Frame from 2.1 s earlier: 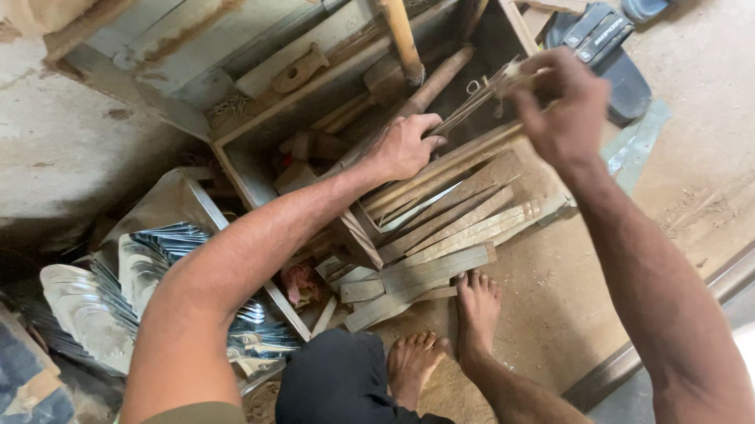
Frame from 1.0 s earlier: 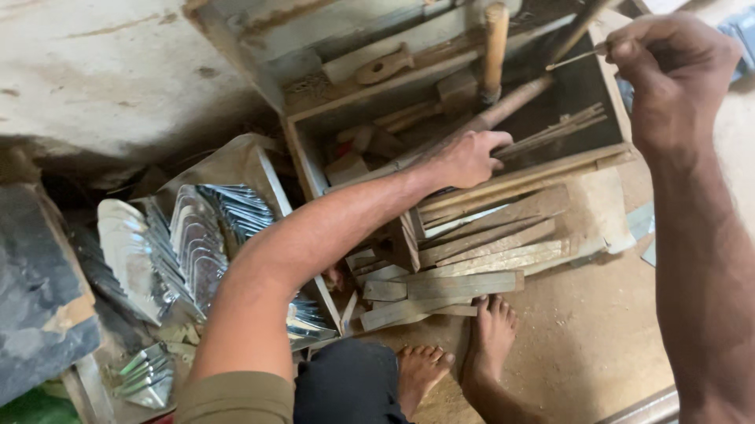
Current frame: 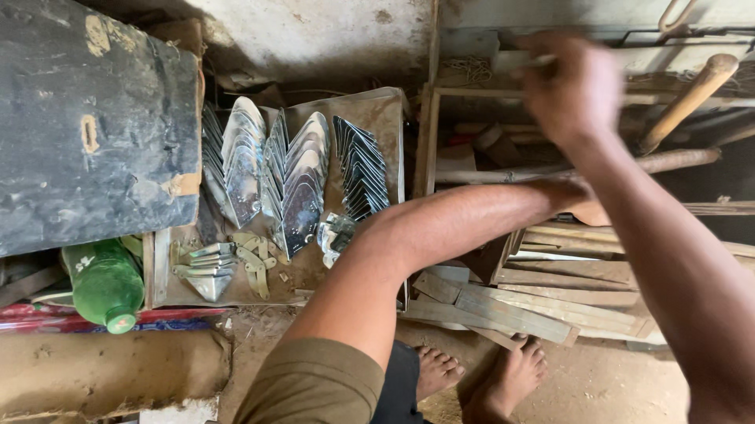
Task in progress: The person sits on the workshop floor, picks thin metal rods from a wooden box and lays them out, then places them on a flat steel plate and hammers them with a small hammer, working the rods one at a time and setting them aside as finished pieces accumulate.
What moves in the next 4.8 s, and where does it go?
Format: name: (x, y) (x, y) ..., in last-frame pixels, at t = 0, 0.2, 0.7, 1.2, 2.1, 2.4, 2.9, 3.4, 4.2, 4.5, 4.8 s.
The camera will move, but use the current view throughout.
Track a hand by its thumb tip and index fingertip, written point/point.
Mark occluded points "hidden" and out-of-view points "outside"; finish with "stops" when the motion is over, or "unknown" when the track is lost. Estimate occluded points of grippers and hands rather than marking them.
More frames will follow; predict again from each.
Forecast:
bundle of dark thin metal rods: (696, 208) (686, 161) outside (708, 275) (652, 387) (649, 408) (629, 390) (623, 388) (627, 399) (624, 402) (626, 394)
bundle of shiny thin metal rods: hidden hidden hidden hidden hidden hidden (673, 421) (662, 423) outside outside outside
left hand: (635, 212)/(643, 204) (693, 194)/(700, 188) (733, 191)/(728, 197) unknown
right hand: (527, 68)/(527, 52) (682, 139)/(692, 123) outside outside outside/(629, 418) (660, 413)/(658, 407) (659, 420)/(658, 408) (664, 423)/(656, 411) outside/(658, 422) (657, 423)/outside outside

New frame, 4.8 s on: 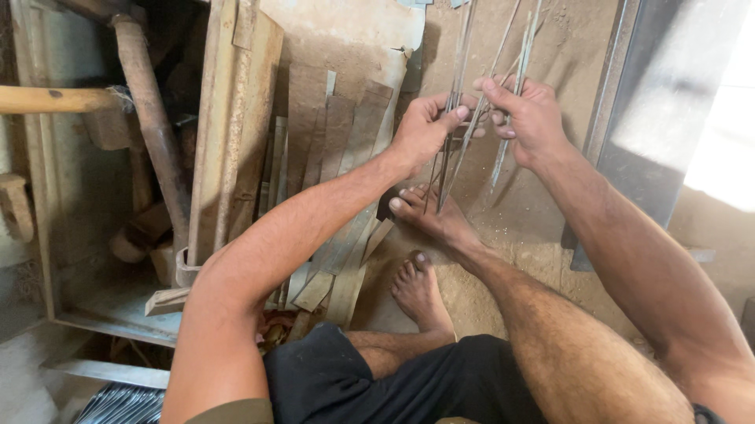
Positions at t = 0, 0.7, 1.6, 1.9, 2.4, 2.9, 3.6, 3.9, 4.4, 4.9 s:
bundle of dark thin metal rods: (454, 100) (462, 114) (252, 78) (162, 63) hidden hidden hidden hidden hidden hidden
bundle of shiny thin metal rods: (518, 88) (510, 103) (501, 147) (489, 141) (507, 125) (540, 149) (577, 259) stops
thin metal rod: hidden hidden hidden hidden hidden hidden hidden hidden (528, 200) (586, 214)
left hand: (463, 110)/(475, 102) (471, 114)/(481, 109) (152, 74)/(173, 85) (193, 91)/(204, 85) (207, 113)/(205, 106) (263, 117)/(193, 45) (334, 91)/(302, 17) (507, 262)/(504, 245) (526, 266)/(525, 265) (580, 276)/(581, 267)
right hand: (488, 82)/(483, 87) (477, 88)/(479, 88) (525, 53)/(546, 81) (505, 52)/(527, 76) (508, 57)/(513, 77) (537, 155)/(566, 134) (529, 268)/(541, 244) (527, 230)/(539, 207) (522, 283)/(526, 270) (534, 305)/(533, 293)

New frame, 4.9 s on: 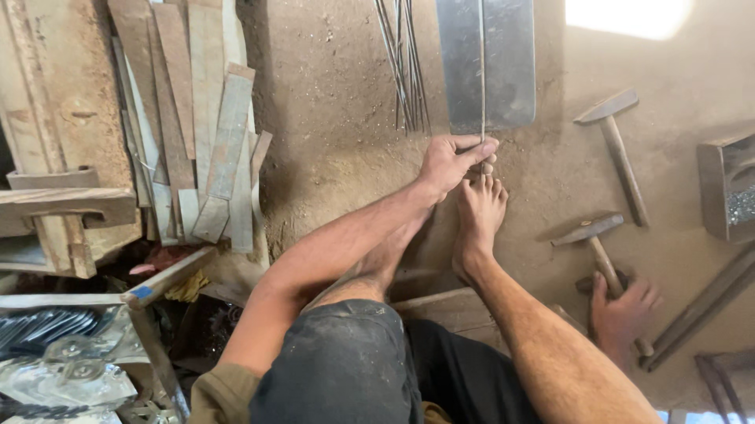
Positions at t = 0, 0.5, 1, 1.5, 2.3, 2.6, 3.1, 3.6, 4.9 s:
thin metal rod: (483, 71) (483, 72) (491, 70) (492, 70) (489, 72) (490, 69) (485, 68) (484, 62) (491, 35)
small hammer with stubby head: (602, 294) (598, 305) (621, 299) (573, 94) (540, 115) (547, 101) (536, 60) (526, 128) (565, 100)
cross-peen hammer with light handle: (611, 277) (636, 270) stops
left hand: (495, 143)/(500, 137) (493, 142)/(499, 138) (497, 138)/(505, 138) (496, 140)/(504, 140) (493, 141)/(503, 143) (493, 139)/(503, 142) (490, 141)/(501, 144) (487, 141)/(497, 144) outside
right hand: (471, 197)/(467, 185) (465, 205)/(464, 181) (466, 203)/(466, 185) (560, 166)/(587, 127) (544, 189)/(563, 147) (547, 177)/(568, 139) (539, 139)/(563, 92) (544, 189)/(564, 153) (557, 173)/(591, 131)

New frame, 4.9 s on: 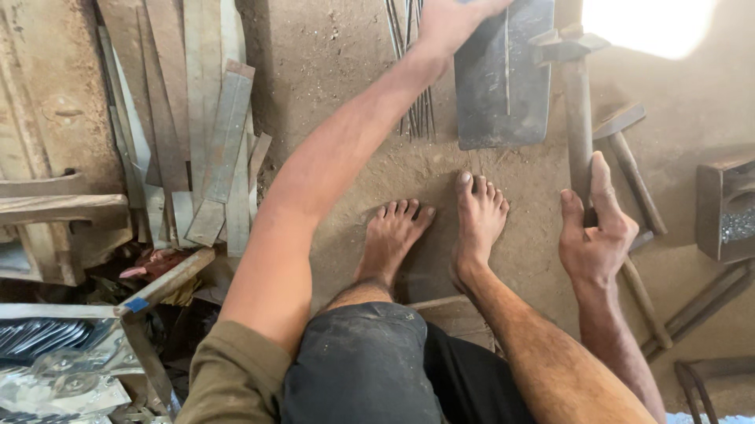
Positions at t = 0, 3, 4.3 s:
thin metal rod: (507, 47) (452, 59) (350, 67)
small hammer with stubby head: (578, 118) (638, 279) (636, 273)
left hand: (518, 1)/outside outside/(473, 7) (385, 146)/(390, 148)
right hand: (567, 193)/(604, 155) (462, 180)/(465, 171) (504, 189)/(508, 179)

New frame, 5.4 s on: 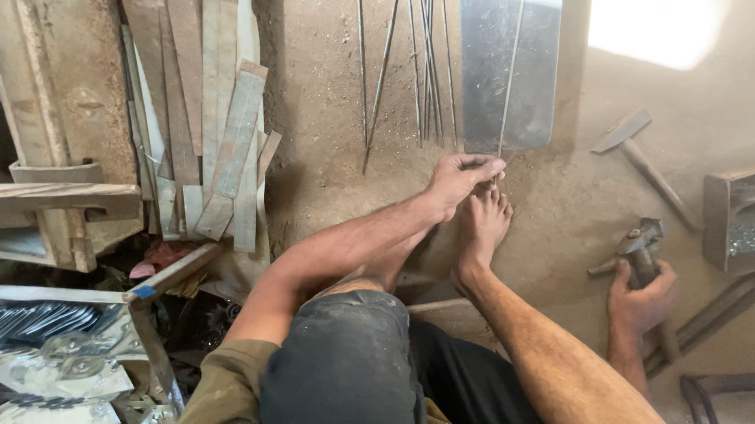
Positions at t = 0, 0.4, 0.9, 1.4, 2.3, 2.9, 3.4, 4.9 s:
bundle of shiny thin metal rods: (428, 65) (428, 65) (428, 65) (428, 65) (415, 46) (414, 48) (413, 49) (398, 89)
thin metal rod: (511, 77) (513, 78) (519, 83) (452, 75) hidden hidden hidden hidden
small hammer with stubby head: (649, 283) (667, 224) (546, 73) (537, 212) (540, 221) stops
left hand: (500, 164)/(503, 164) (504, 158)/(503, 161) (509, 158)/(509, 160) (404, 153)/(401, 148) (440, 57)/(416, 47) (416, 47)/(414, 48) (412, 41)/(412, 57) (422, 147)/(427, 132)
right hand: (619, 254)/(657, 256) (636, 244)/(669, 227) (564, 117)/(577, 80) (469, 185)/(475, 179) (402, 165)/(416, 130) (416, 149)/(424, 123) (415, 151)/(415, 134) (395, 108)/(387, 102)

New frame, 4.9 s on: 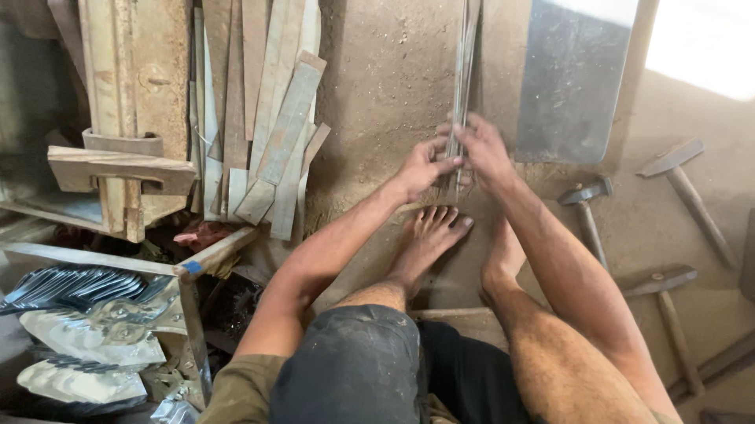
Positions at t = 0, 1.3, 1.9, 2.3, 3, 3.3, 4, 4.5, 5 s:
bundle of shiny thin metal rods: (461, 94) (469, 88) (471, 97) (473, 91) (471, 92) (466, 88) (469, 88) (470, 87) (468, 81)
thin metal rod: hidden hidden hidden (483, 102) (481, 103) (484, 97) (481, 93) (482, 95) (501, 102)
left hand: (468, 154)/(473, 139) (475, 128)/(473, 121) (476, 126)/(478, 120) (485, 125)/(479, 117) (480, 126)/(479, 115) (473, 121)/(469, 108) (479, 124)/(480, 114) (477, 129)/(477, 121) (469, 127)/(462, 122)
right hand: (449, 113)/(441, 106) (501, 174)/(506, 164) (462, 187)/(473, 157) (466, 162)/(475, 139) (465, 155)/(473, 136) (476, 148)/(482, 139) (461, 156)/(465, 141) (462, 157)/(466, 143) (492, 201)/(493, 190)

